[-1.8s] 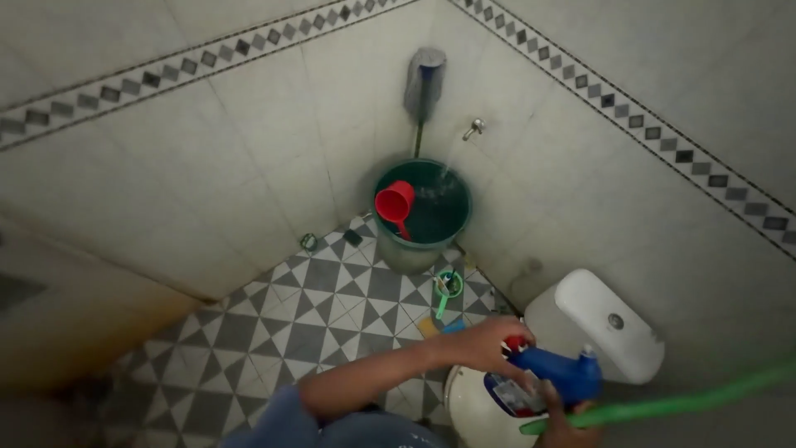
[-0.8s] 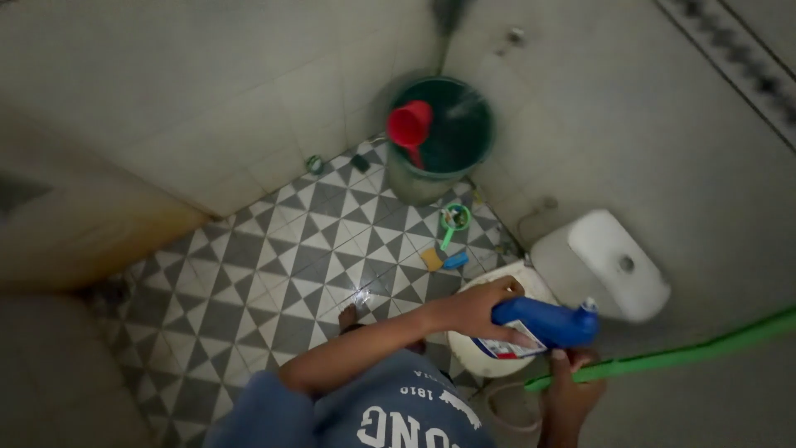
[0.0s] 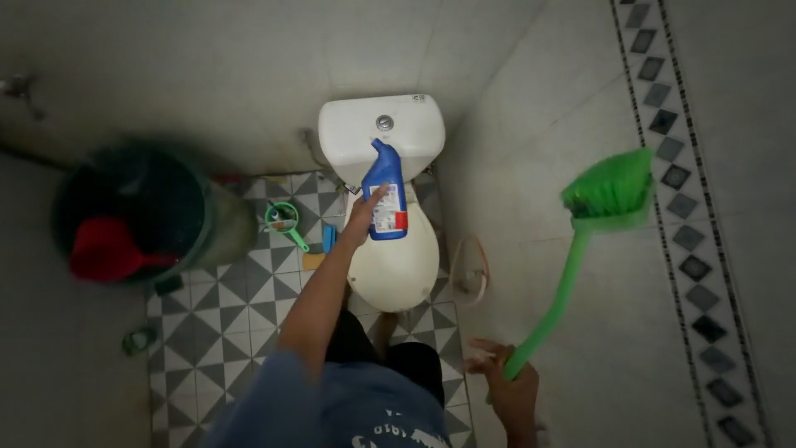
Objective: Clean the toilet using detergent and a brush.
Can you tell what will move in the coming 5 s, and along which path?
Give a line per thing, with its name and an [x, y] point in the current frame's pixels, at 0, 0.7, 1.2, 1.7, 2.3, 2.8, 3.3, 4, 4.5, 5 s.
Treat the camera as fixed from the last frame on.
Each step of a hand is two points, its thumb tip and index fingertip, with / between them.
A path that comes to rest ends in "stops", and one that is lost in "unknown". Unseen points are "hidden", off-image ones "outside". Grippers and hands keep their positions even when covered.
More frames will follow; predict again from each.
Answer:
blue detergent bottle: [386, 193] [402, 152] [404, 158] [282, 237] [243, 248] [235, 260] [228, 268] [234, 284] [238, 276] [248, 275]
green long-handled brush: [575, 261] [557, 245] [504, 198] [418, 126] [386, 141] [421, 136] [412, 131] [474, 138] [481, 145] [488, 176]
left hand: [385, 188]/[388, 191] [401, 137]/[408, 150] [410, 164]/[394, 159] [291, 247]/[274, 244] [257, 251]/[228, 241] [247, 262]/[216, 256] [241, 270]/[219, 271] [250, 289]/[232, 290] [253, 274]/[211, 269] [262, 277]/[230, 271]
right hand: [484, 353]/[492, 365] [466, 314]/[475, 327] [484, 273]/[493, 268] [408, 174]/[405, 153] [419, 170]/[422, 168] [423, 171]/[426, 166] [410, 171]/[412, 169] [475, 175]/[479, 179] [493, 179]/[492, 172] [493, 214]/[495, 204]

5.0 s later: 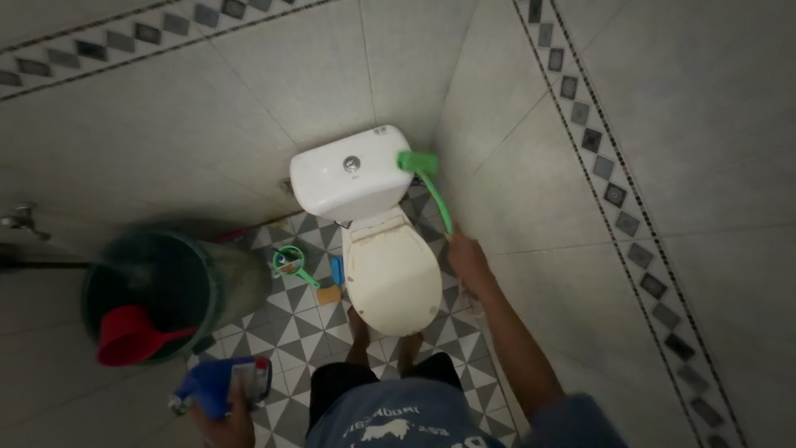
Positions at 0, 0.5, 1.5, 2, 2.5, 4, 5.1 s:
blue detergent bottle: [225, 385] [220, 382] [203, 388] [202, 390] [202, 393] [181, 418] [160, 438]
green long-handled brush: [434, 194] [392, 196] [365, 206] [406, 194] [397, 178] [358, 198] [333, 187]
left hand: [238, 383]/[208, 386] [234, 377]/[195, 385] [218, 385]/[176, 390] [214, 384]/[176, 391] [216, 387]/[174, 397] [197, 412]/[156, 424] [177, 431]/outside
right hand: [451, 235]/[451, 220] [426, 247]/[423, 246] [403, 246]/[405, 252] [385, 266]/[383, 264] [412, 224]/[412, 221] [376, 239]/[377, 216] [359, 226]/[355, 204]

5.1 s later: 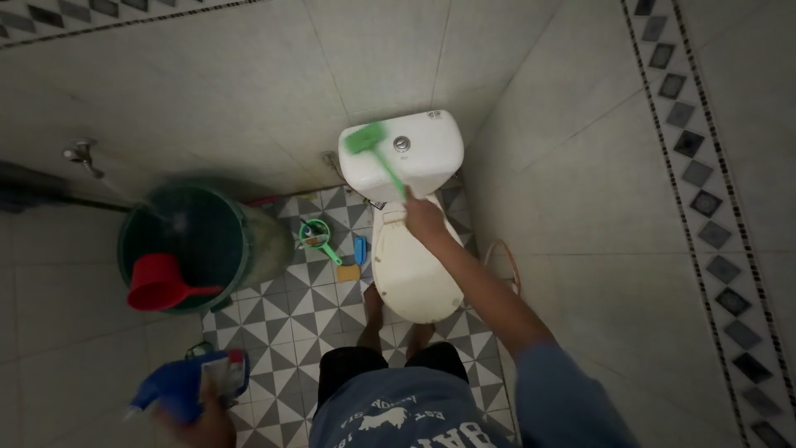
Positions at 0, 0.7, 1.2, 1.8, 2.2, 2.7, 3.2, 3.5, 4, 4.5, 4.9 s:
blue detergent bottle: [192, 385] [205, 374] [207, 371] [203, 385] [196, 385] [200, 371] [208, 361] [204, 356] [204, 368] [211, 380] [225, 379]
green long-handled brush: [386, 165] [438, 189] [405, 214] [409, 220] [409, 231] [472, 220] [473, 204] [488, 188] [438, 171] [375, 170] [387, 148]
left hand: [208, 381]/[155, 399] [220, 369]/[178, 380] [225, 370]/[192, 374] [224, 383]/[164, 398] [215, 384]/[160, 391] [219, 368]/[158, 379] [227, 361]/[165, 371] [228, 356]/[165, 361] [223, 360]/[162, 378] [228, 373]/[185, 388] [240, 377]/[189, 399]
right hand: [406, 209]/[405, 187] [439, 237]/[440, 233] [425, 268]/[429, 249] [429, 275]/[430, 261] [433, 280]/[436, 261] [470, 270]/[476, 256] [473, 258]/[470, 259] [490, 229]/[487, 220] [455, 207]/[454, 197] [388, 218]/[388, 199] [391, 189]/[394, 170]

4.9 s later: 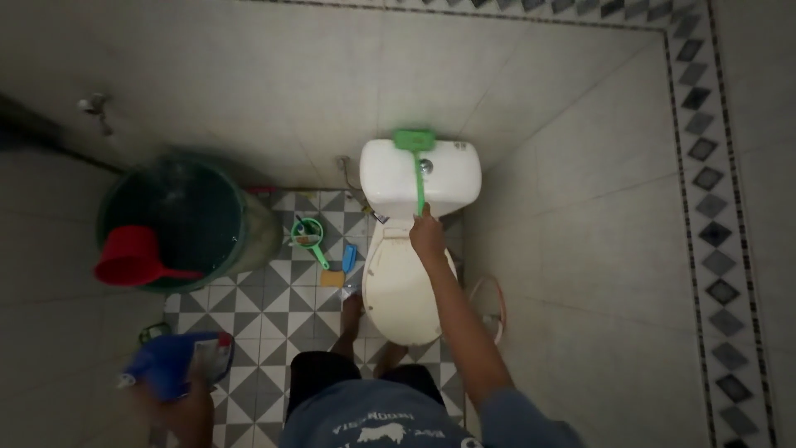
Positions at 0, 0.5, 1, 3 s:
blue detergent bottle: [180, 363] [247, 327] [271, 323] hidden
green long-handled brush: [419, 177] [398, 234] [418, 233] [400, 251]
left hand: [197, 366]/[134, 376] [262, 336]/[231, 322] [289, 331]/[259, 315] unknown
right hand: [411, 217]/[418, 200] [421, 284]/[424, 262] [440, 285]/[443, 264] [378, 275]/[373, 270]

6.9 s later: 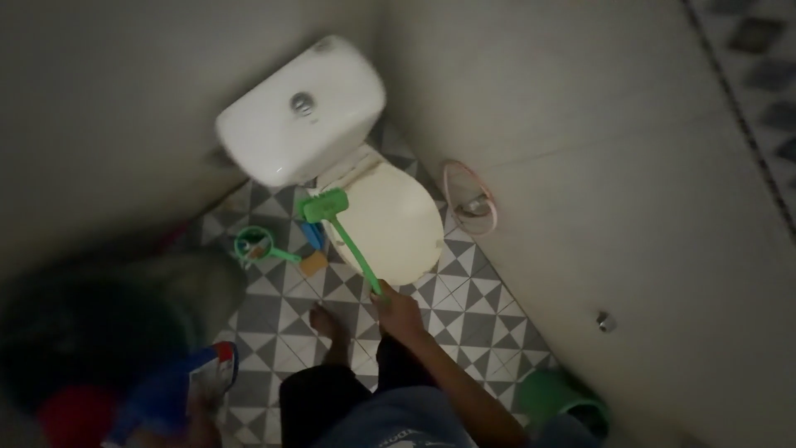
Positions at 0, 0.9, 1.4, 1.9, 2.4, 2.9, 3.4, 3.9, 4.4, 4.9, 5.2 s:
blue detergent bottle: [178, 391] outside outside [261, 419] [354, 375] [369, 421] [376, 400] [375, 356] [351, 340] [286, 365] [273, 362]
green long-handled brush: [350, 244] [278, 217] [246, 272] [219, 301] [435, 271] [489, 377] [481, 339] [386, 246] [414, 213] [376, 190] [380, 181]
left hand: [188, 400]/[143, 416] outside outside [277, 431]/[254, 392] outside outside [30, 341]/[25, 327] [374, 384]/[367, 340] [348, 359]/[341, 328] [284, 384]/[275, 356] [267, 386]/[257, 356]
right hand: [374, 295]/[373, 277] [323, 251]/[310, 229] [282, 320]/[300, 329] outside/[261, 405] [360, 398]/[376, 389] [371, 436]/[393, 431] [373, 418]/[388, 421] [391, 367]/[399, 338] [438, 253]/[435, 236] [408, 217]/[404, 204] [406, 213]/[405, 198]

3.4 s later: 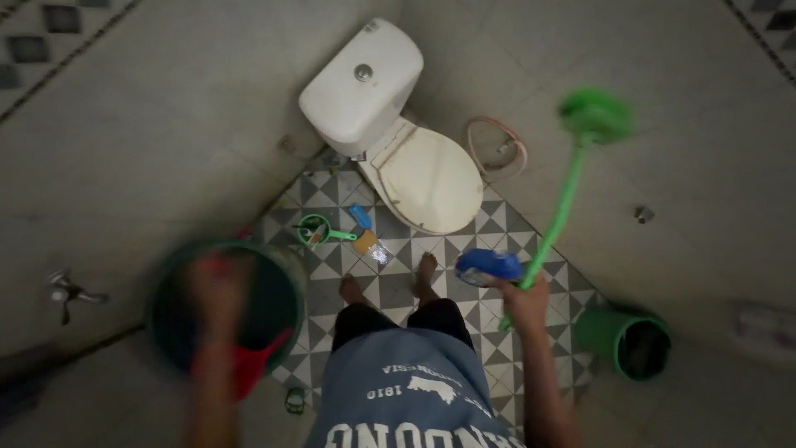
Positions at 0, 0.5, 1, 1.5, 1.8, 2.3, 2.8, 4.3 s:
blue detergent bottle: [490, 268] [476, 248] [448, 250] [396, 284] [387, 282] [387, 280] [380, 279] [383, 260]
green long-handled brush: [566, 202] [467, 166] [476, 148] [433, 144] [436, 134] [466, 111] [461, 115] [472, 159]
left hand: [233, 268]/[226, 261] [481, 266]/[466, 239] [449, 264]/[438, 242] [399, 297]/[386, 278] [386, 299]/[375, 278] [386, 295]/[377, 274] [381, 295]/[371, 282] [386, 276]/[372, 264]
right hand: [490, 280]/[502, 280] [490, 254]/[491, 234] [503, 176]/[496, 164] [463, 162]/[458, 153] [463, 157]/[459, 145] [478, 141]/[477, 135] [472, 142]/[472, 137] [496, 177]/[494, 171]

